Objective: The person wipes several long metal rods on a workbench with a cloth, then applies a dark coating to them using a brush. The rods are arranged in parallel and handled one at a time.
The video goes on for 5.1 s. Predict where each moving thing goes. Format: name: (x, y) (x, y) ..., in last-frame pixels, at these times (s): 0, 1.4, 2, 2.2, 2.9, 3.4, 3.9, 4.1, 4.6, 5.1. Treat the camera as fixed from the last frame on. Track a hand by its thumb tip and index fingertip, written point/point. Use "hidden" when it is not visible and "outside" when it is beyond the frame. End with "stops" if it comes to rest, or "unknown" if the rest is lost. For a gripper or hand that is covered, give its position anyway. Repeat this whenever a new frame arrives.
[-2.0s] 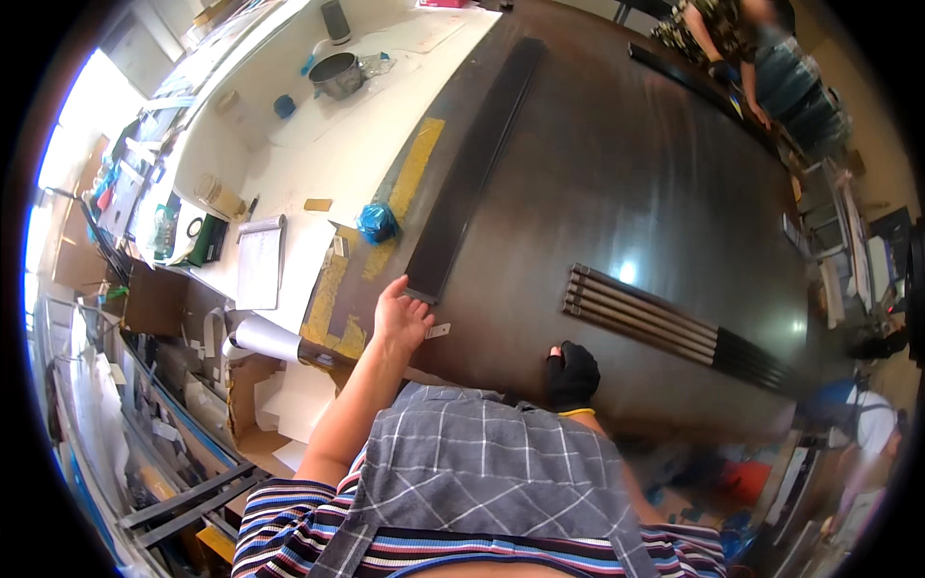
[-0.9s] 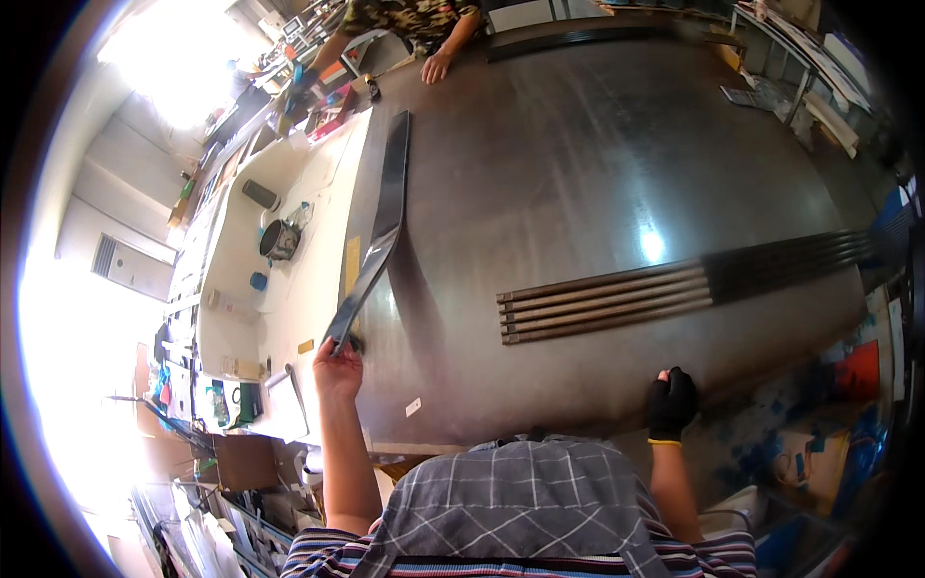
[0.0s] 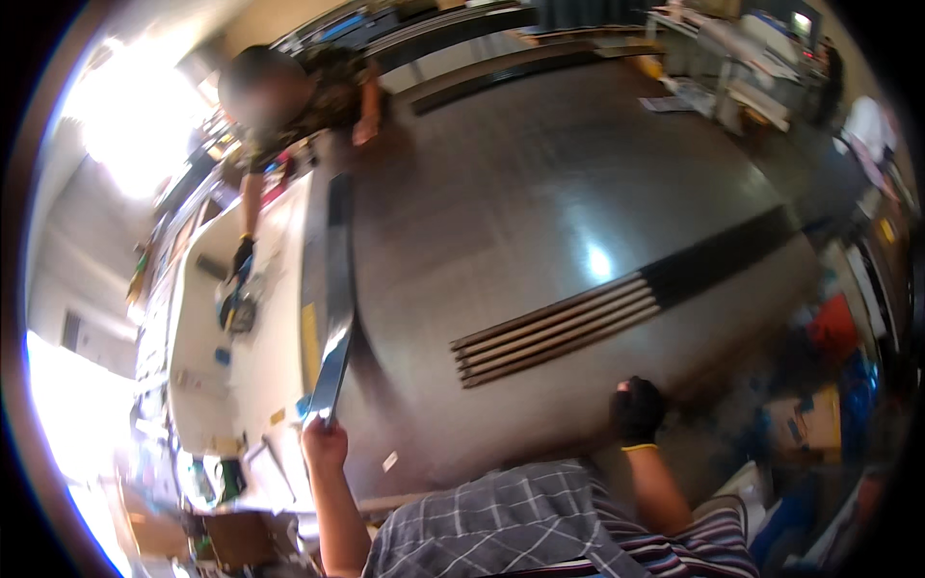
long black sheet strip: (341, 296) (353, 284) (326, 274) stops
left hand: (317, 417)/(318, 414) (323, 411)/(327, 407) (355, 459)/(348, 455) (354, 458)/(354, 457) (346, 457)/(345, 462) (337, 448)/(338, 453) (338, 450)/(338, 454) (338, 454)/(338, 457) (342, 462)/(342, 465) (343, 467)/(340, 468)
right hand: (620, 388)/(627, 390) (636, 395)/(640, 399) (519, 396)/(525, 393) (371, 366)/(377, 360) (251, 265)/(266, 271) (229, 254)/(235, 257) (227, 278)/(234, 278) (227, 271)/(232, 272) (245, 266)/(250, 268) (249, 274)/(254, 279)

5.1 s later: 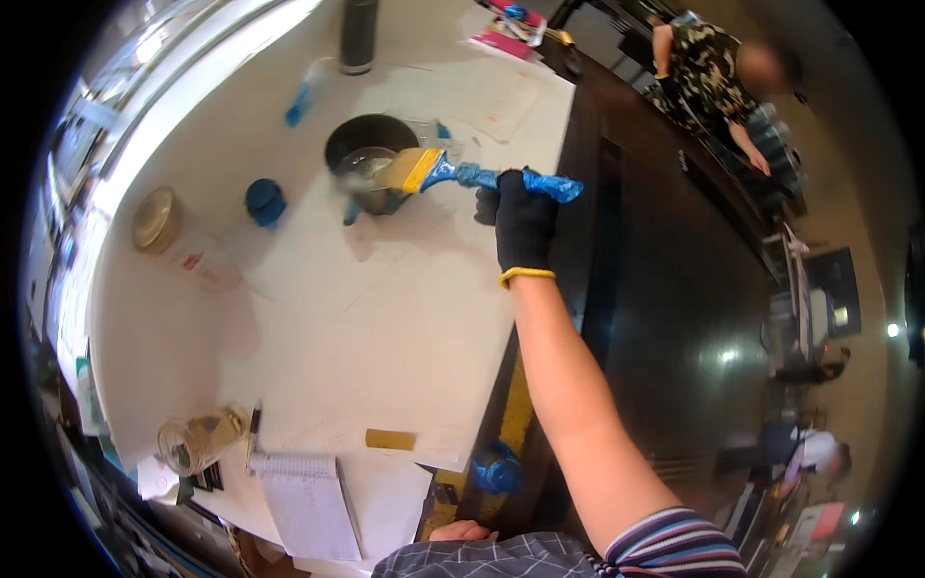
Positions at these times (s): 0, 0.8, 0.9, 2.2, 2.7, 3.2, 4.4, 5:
blue-handled paintbrush: (474, 176) (505, 205) (507, 208) (686, 508) (697, 533) (714, 505) (730, 483) (765, 458)
left hand: (499, 541)/(487, 541) (496, 532)/(485, 536) (496, 532)/(485, 535) (548, 518)/(539, 520) (636, 515)/(645, 503) (645, 509)/(651, 499) (650, 482)/(647, 476) (649, 481)/(644, 476)
right hand: (520, 170)/(510, 180) (532, 199)/(522, 206) (531, 194)/(520, 201) (680, 527)/(679, 523) (697, 547)/(697, 540) (720, 517)/(718, 509) (736, 491)/(739, 486) (766, 460)/(765, 458)

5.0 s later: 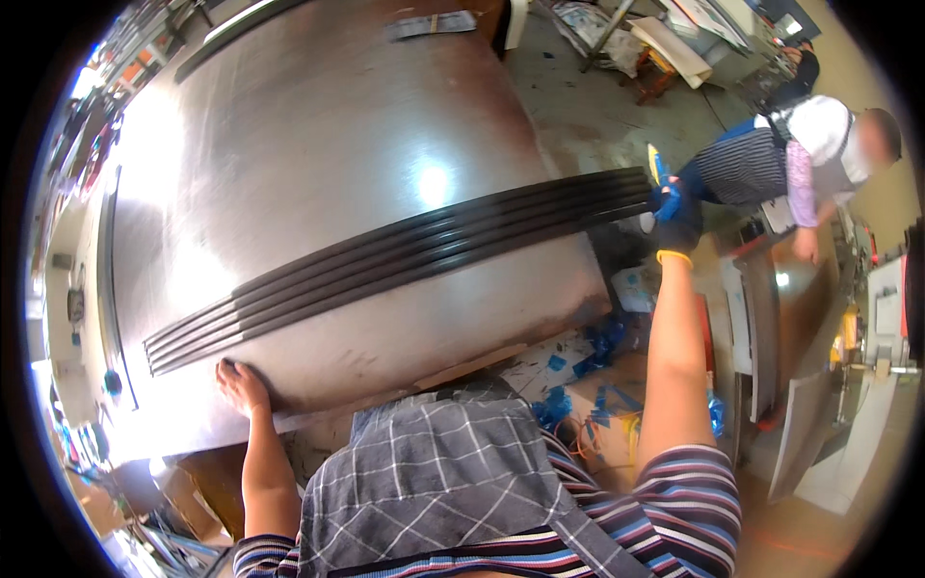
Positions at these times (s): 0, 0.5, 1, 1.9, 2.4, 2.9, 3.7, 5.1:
blue-handled paintbrush: (665, 188) (386, 295) (415, 268) (340, 288) (309, 269) (410, 290) (512, 298) (638, 272)
left hand: (240, 360)/(226, 356) (251, 364)/(233, 357) (233, 346)/(208, 327) (233, 349)/(210, 329) (235, 347)/(211, 327) (233, 346)/(211, 326) (267, 358)/(238, 351) (255, 391)/(234, 389)
right hand: (670, 191)/(670, 188) (415, 307)/(413, 301) (440, 284)/(436, 280) (365, 279)/(364, 273) (328, 261)/(326, 258) (428, 308)/(430, 297) (547, 311)/(536, 312) (670, 286)/(663, 286)

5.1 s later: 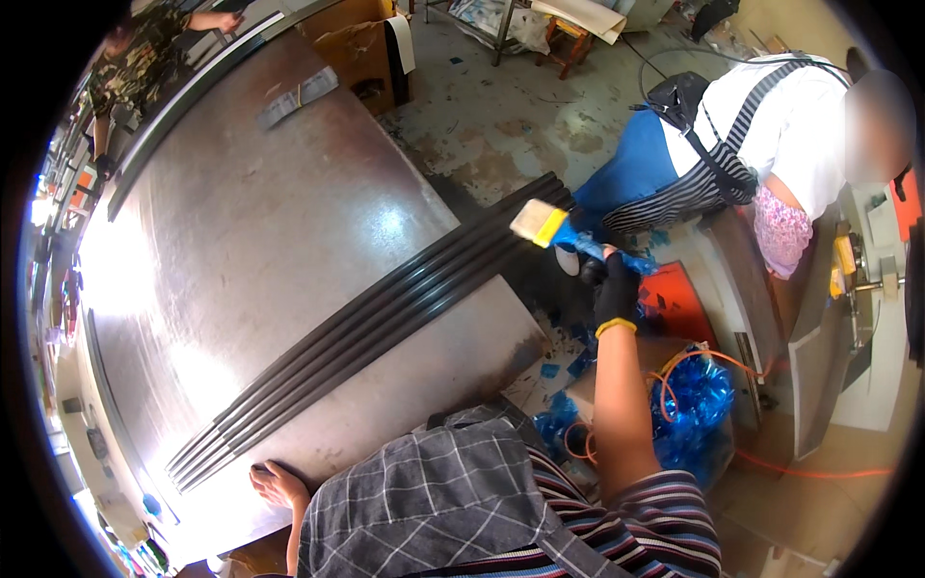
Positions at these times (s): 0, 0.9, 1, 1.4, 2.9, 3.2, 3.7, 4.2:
blue-handled paintbrush: (581, 243) (589, 216) (555, 228) (563, 212) (526, 303) (501, 316) (578, 265) (374, 388)
left hand: (269, 465)/(251, 469) (261, 464)/(245, 469) (260, 463)/(245, 468) (258, 465)/(242, 468) (247, 462)/(233, 466) (247, 462)/(233, 467) (247, 460)/(233, 465) (255, 457)/(240, 461)
right hand: (621, 247)/(614, 248) (606, 225)/(597, 232) (594, 223)/(587, 231) (598, 210)/(593, 213) (537, 326)/(533, 321) (532, 327)/(527, 323) (601, 278)/(593, 278) (392, 402)/(381, 389)

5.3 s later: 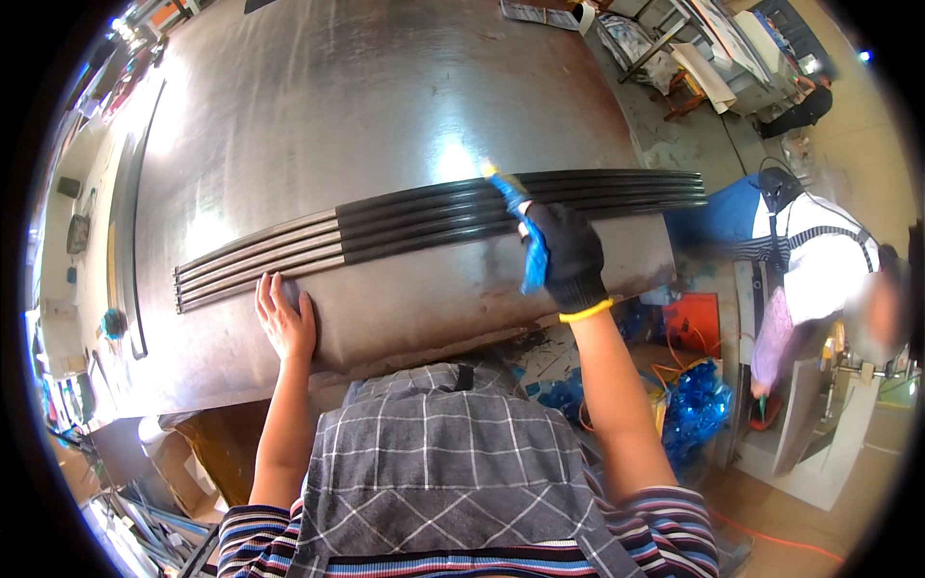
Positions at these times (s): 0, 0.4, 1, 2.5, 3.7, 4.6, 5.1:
blue-handled paintbrush: (520, 214) (531, 196) (515, 254) (360, 216) (166, 307) (68, 222) (73, 221)
left hand: (299, 295)/(276, 275) (301, 289)/(277, 268) (301, 287)/(277, 268) (264, 302)/(247, 281) (173, 365)/(164, 353) (150, 375)/(147, 366) (133, 364)/(133, 364)
right hand: (518, 240)/(520, 222) (551, 211)/(548, 206) (532, 270)/(532, 261) (397, 234)/(397, 218) (189, 310)/(187, 291) (89, 205)/(84, 207) (129, 246)/(131, 234)

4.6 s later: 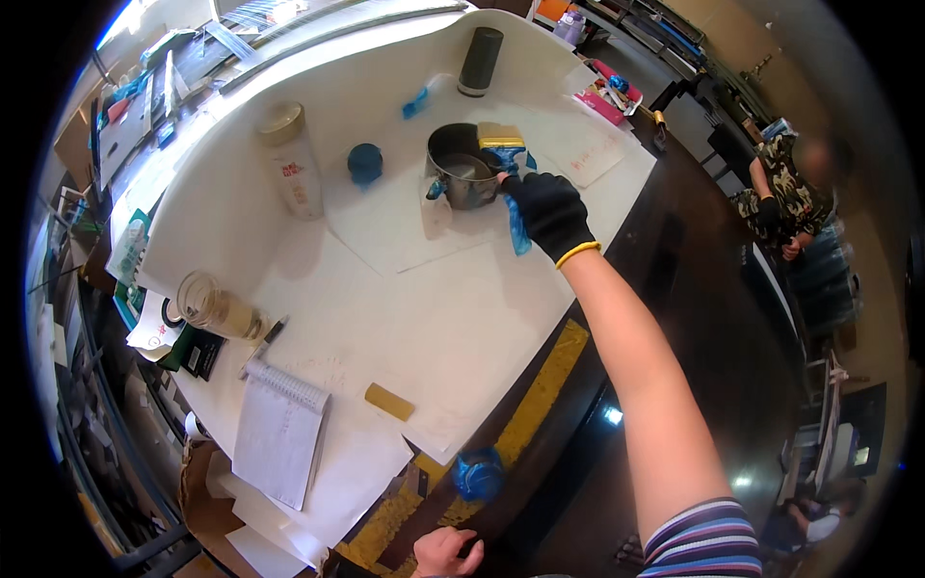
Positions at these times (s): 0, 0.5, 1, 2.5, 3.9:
long black sheet strip: (614, 390) (614, 390) (614, 390) (606, 409) (611, 423)
blue-handled paintbrush: (509, 176) (527, 202) stops
left hand: (479, 545)/(474, 528) (469, 530)/(464, 526) (476, 547)/(478, 532) (488, 554)/(516, 526) (511, 570)/(535, 537)
right hand: (523, 193)/(511, 176) (617, 426)/(624, 411) (562, 559)/(552, 558) (533, 545)/(523, 528) (544, 538)/(540, 549)

